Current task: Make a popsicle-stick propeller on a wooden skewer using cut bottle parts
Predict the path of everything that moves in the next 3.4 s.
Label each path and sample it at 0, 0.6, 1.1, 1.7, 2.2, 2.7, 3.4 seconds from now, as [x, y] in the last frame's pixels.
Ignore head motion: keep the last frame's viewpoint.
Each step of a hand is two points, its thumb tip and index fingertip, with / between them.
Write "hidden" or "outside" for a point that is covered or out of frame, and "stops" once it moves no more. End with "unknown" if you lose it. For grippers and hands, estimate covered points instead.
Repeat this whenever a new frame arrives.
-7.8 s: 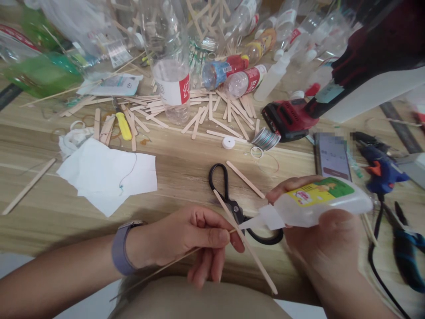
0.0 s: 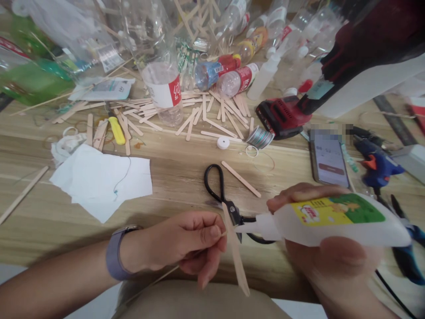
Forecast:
glue bottle with yellow-green label: [332, 222] [319, 210] [317, 210] [318, 212] [318, 212] [315, 212] [313, 212]
wooden skewer with popsicle-stick blade: [229, 232] [227, 237] [231, 238] [221, 234] [228, 237] stops
left hand: [231, 224]/[221, 248] [231, 233]/[219, 264] [232, 236]/[223, 254] [230, 236]/[219, 250] [232, 241]/[216, 244] [235, 243]/[216, 242] [236, 248]/[215, 238]
right hand: [338, 249]/[302, 197] [329, 230]/[292, 192] [327, 228]/[290, 193] [330, 233]/[292, 192] [333, 237]/[289, 194] [328, 231]/[289, 195] [324, 232]/[288, 194]

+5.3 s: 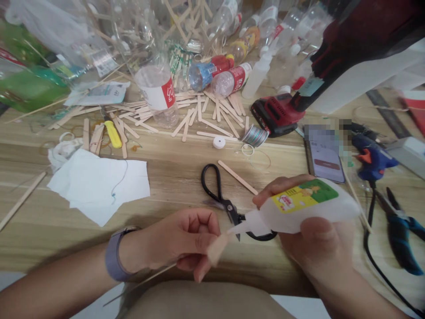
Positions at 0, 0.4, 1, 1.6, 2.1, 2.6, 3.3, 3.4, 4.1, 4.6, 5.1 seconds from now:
glue bottle with yellow-green label: hidden [293, 201] [299, 168] [311, 156] [292, 159] stops
wooden skewer with popsicle-stick blade: [219, 241] [220, 234] [220, 230] [220, 226] [215, 216] [214, 217] [218, 212] stops
wooden popsicle stick: [238, 178] [238, 178] [238, 178] [238, 178] [238, 178] [233, 180] [226, 194] [225, 193] [222, 200] [223, 201] [220, 203]
left hand: [228, 240]/[213, 243] [229, 245]/[209, 242] [224, 234]/[210, 231] [225, 236]/[211, 241] [218, 224]/[211, 226] [218, 223]/[212, 224] [222, 215]/[217, 225] [222, 215]/[217, 226] [221, 212]/[215, 225] [220, 211]/[217, 234] [219, 213]/[221, 232]

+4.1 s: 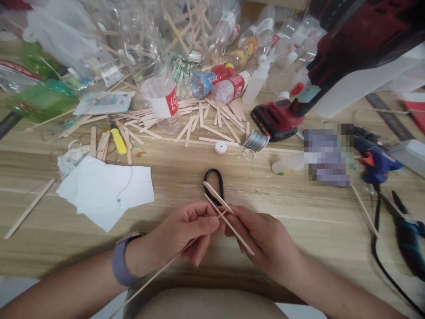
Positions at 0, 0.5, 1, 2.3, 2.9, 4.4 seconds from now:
wooden skewer with popsicle-stick blade: [221, 216] [222, 217] [221, 218] [222, 224] [224, 229] [219, 224]
wooden popsicle stick: [225, 205] [226, 207] [224, 208] [220, 218] [221, 222] [216, 214]
left hand: [224, 217]/[218, 230] [223, 216]/[221, 240] [223, 218]/[224, 237] [223, 220]/[217, 242] [224, 223]/[218, 245] [217, 220]/[212, 235]
right hand: [230, 217]/[220, 223] [233, 218]/[217, 210] [233, 218]/[217, 209] [242, 237]/[216, 214] [240, 245]/[216, 218] [231, 218]/[218, 209]

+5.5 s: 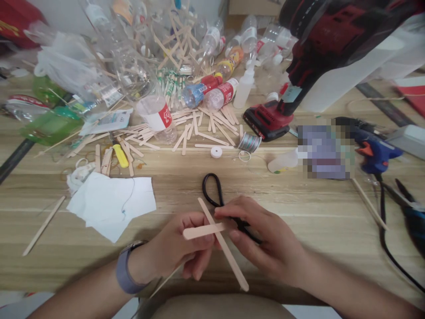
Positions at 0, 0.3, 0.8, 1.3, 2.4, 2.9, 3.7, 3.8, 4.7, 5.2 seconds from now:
wooden popsicle stick: [212, 229] [211, 229] [209, 234] [210, 231] [215, 227] [218, 232] [218, 230] [219, 231] [216, 238] [225, 240]
left hand: [215, 232]/[217, 245] [215, 232]/[216, 249] [218, 237]/[219, 250] [220, 235]/[218, 251] [221, 230]/[224, 250] [227, 237]/[225, 256] [226, 235]/[226, 254] [227, 235]/[226, 254] [221, 232]/[218, 252] [226, 234]/[219, 253]
right hand: [231, 231]/[215, 217] [225, 231]/[218, 230] [226, 235]/[217, 240] [225, 233]/[219, 240] [226, 226]/[221, 229] [228, 229]/[226, 239] [234, 216]/[247, 239] [229, 219]/[240, 238] [233, 228]/[241, 246] [227, 227]/[223, 234]

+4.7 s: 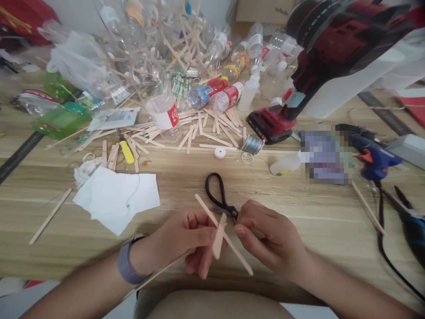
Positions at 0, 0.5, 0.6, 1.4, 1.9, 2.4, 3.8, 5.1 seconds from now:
wooden popsicle stick: [220, 233] [228, 236] stops
right hand: [236, 224]/[244, 242] [230, 224]/[227, 230] [230, 223]/[228, 231] [235, 223]/[237, 234] [234, 219]/[232, 228] [241, 206]/[240, 217] [226, 223]/[228, 234] [232, 257]/[212, 216]

